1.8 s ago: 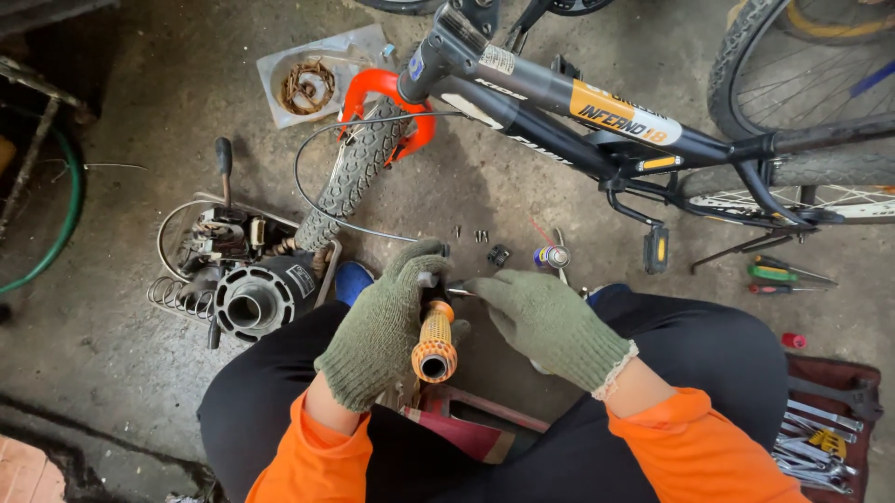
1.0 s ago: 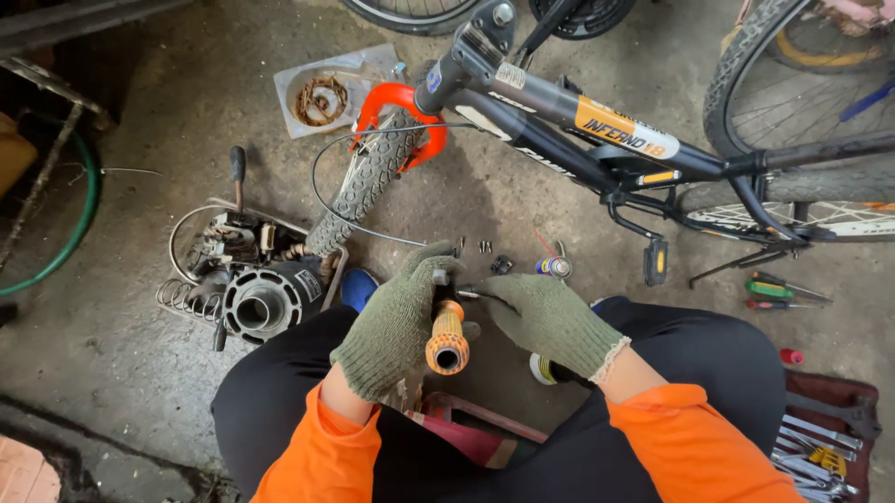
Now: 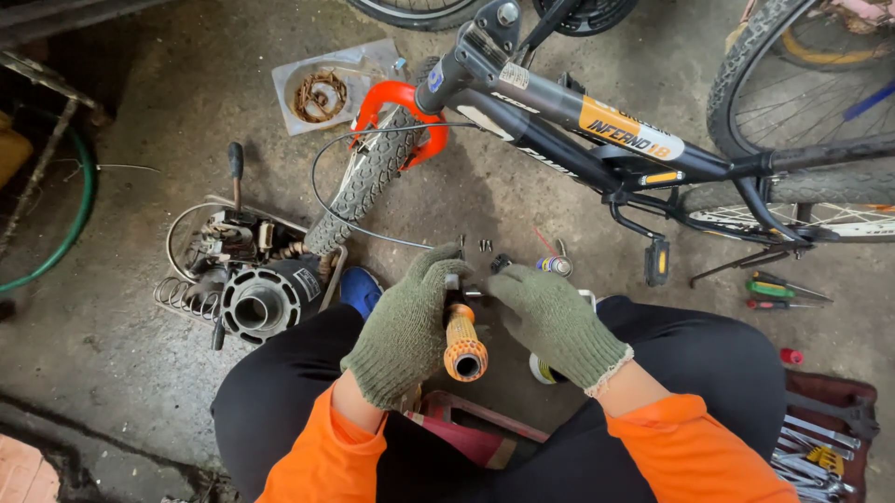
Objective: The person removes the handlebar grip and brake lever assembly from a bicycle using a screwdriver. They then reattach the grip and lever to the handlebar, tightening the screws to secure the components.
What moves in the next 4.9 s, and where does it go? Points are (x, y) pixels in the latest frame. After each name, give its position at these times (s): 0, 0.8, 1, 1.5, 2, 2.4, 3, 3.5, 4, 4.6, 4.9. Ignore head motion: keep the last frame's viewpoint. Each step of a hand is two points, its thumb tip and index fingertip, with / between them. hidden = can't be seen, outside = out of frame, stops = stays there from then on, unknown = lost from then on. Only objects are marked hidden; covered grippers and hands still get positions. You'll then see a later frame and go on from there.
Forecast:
silver L-shaped hex key: (475, 293) (489, 294) (488, 274) (489, 288) (491, 289) (486, 301) (483, 299) (477, 297) (483, 300) (483, 299) (496, 302)
left hand: (474, 308)/(474, 265) (475, 323)/(479, 273) (477, 324)/(481, 271) (476, 319)/(481, 269) (470, 327)/(471, 277) (460, 325)/(468, 277) (465, 314)/(471, 272) (471, 292)/(473, 257) (473, 297)/(477, 269) (479, 304)/(483, 268) (472, 324)/(475, 273)
right hand: (502, 305)/(492, 291) (504, 309)/(494, 288) (494, 298)/(485, 266) (495, 306)/(494, 290) (517, 306)/(501, 294) (510, 310)/(497, 297) (504, 305)/(502, 298) (503, 311)/(498, 302) (505, 311)/(507, 303) (501, 307)/(490, 297) (501, 311)/(488, 290)

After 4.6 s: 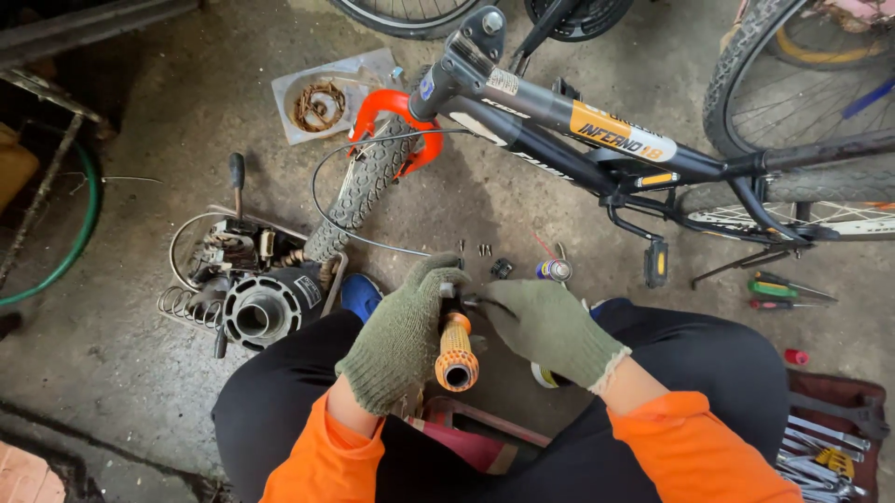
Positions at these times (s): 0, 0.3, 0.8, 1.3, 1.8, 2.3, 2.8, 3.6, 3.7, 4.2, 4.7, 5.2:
silver L-shaped hex key: (475, 303) (488, 306) (473, 302) (489, 304) (555, 244) (545, 277) (513, 310) (537, 354) (530, 360) (498, 379) (517, 283) (501, 247)
left hand: (468, 308)/(472, 273) (463, 328)/(464, 277) (468, 324)/(469, 280) (464, 328)/(469, 279) (479, 332)/(472, 281) (466, 331)/(476, 291) (481, 311)/(485, 274) (476, 315)/(485, 281) (468, 318)/(477, 283) (473, 303)/(482, 271) (474, 308)/(482, 279) (484, 328)/(489, 282)
right hand: (493, 311)/(482, 301) (493, 315)/(480, 294) (496, 312)/(488, 306) (505, 314)/(489, 293) (544, 272)/(550, 282) (534, 279)/(517, 296) (506, 314)/(499, 307) (502, 326)/(482, 293) (505, 317)/(487, 294) (500, 312)/(475, 304) (487, 313)/(486, 297) (481, 288)/(479, 289)

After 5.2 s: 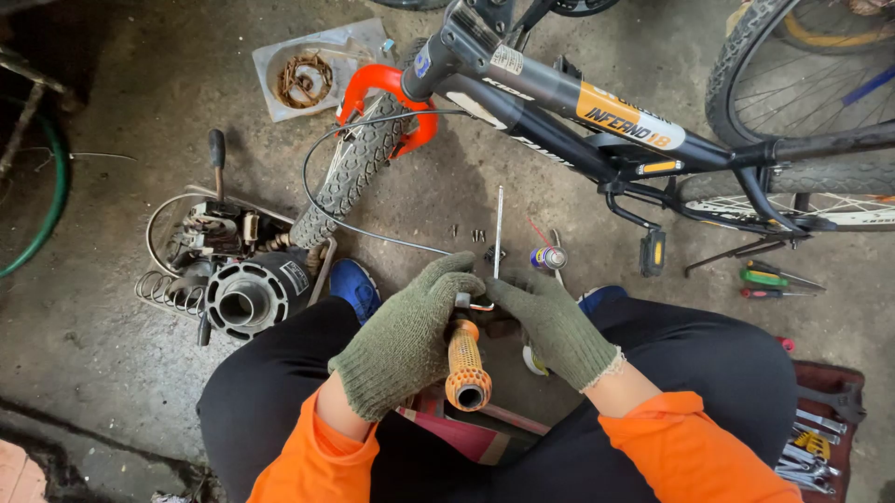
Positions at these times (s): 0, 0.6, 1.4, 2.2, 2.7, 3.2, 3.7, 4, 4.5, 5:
silver L-shaped hex key: (498, 243) (481, 221) (522, 234) (521, 251) (474, 242) (507, 246) (531, 270) (508, 317) (490, 372) (470, 382)
handlebar with orange grip and black brake lever: (464, 359) (471, 359) (453, 375) (450, 359) (454, 358) stops
left hand: (480, 329)/(486, 281) (488, 358)/(490, 283) (486, 347)/(489, 306) (468, 359)/(473, 296) (474, 358)/(474, 302) (470, 353)/(476, 300) (474, 358)/(476, 304) (471, 357)/(476, 298) (458, 337)/(477, 281) (458, 335)/(474, 277)
right hand: (477, 285)/(474, 285) (491, 265)/(494, 267) (512, 269)/(508, 274) (487, 297)/(491, 304) (496, 283)/(491, 273) (492, 290)/(491, 298) (490, 296)/(490, 297) (491, 305)/(494, 297) (489, 325)/(483, 305) (487, 330)/(479, 313)

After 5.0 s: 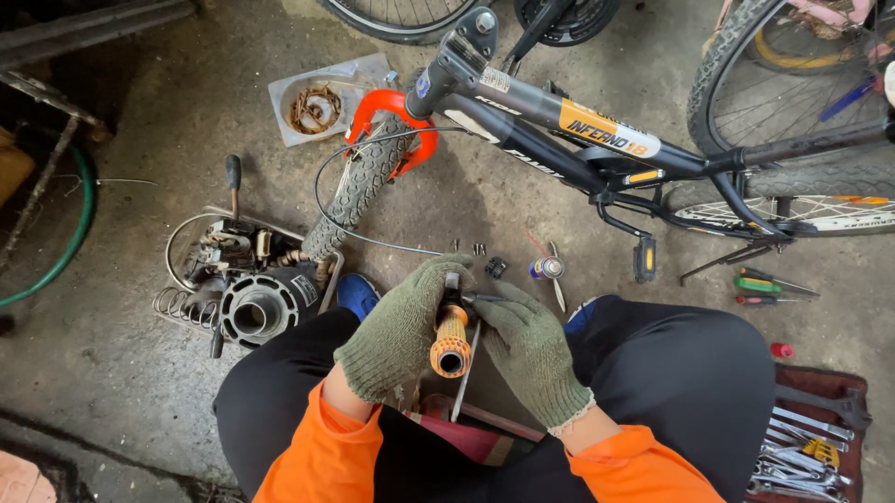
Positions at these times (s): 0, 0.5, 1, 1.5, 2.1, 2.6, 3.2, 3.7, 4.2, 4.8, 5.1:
silver L-shaped hex key: (467, 367) (500, 284) (504, 249) (499, 265) (518, 287) (512, 316) (503, 307) (498, 299) (501, 306) (556, 243) (555, 256)
left hand: (455, 321)/(468, 266) (480, 302)/(482, 272) (479, 315)/(486, 287) (484, 319)/(488, 286) (480, 326)/(483, 290) (473, 341)/(479, 284) (475, 335)/(487, 273) (490, 302)/(491, 272) (487, 297)/(493, 267) (480, 309)/(487, 265) (464, 317)/(486, 265)
right hand: (483, 319)/(475, 303) (487, 295)/(488, 309) (485, 283)/(488, 298) (487, 287)/(488, 299) (552, 336)/(548, 316) (557, 346)/(547, 324) (536, 337)/(522, 300) (528, 318)/(514, 302) (526, 321)/(508, 298) (552, 280)/(536, 268) (549, 273)/(525, 274)

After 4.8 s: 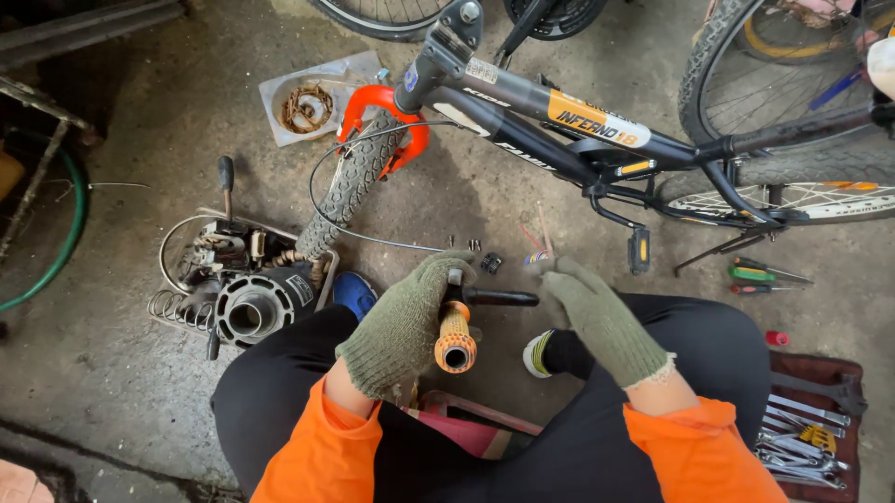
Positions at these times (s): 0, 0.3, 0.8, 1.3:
silver L-shaped hex key: (545, 240) (545, 253) (526, 253) (534, 259)
left hand: (470, 309)/(476, 264) (455, 317)/(474, 264) (455, 318)/(476, 269) (463, 328)/(477, 282)
right hand: (543, 277)/(527, 266) (539, 270)/(516, 272) (499, 301)/(496, 290) (484, 307)/(476, 284)

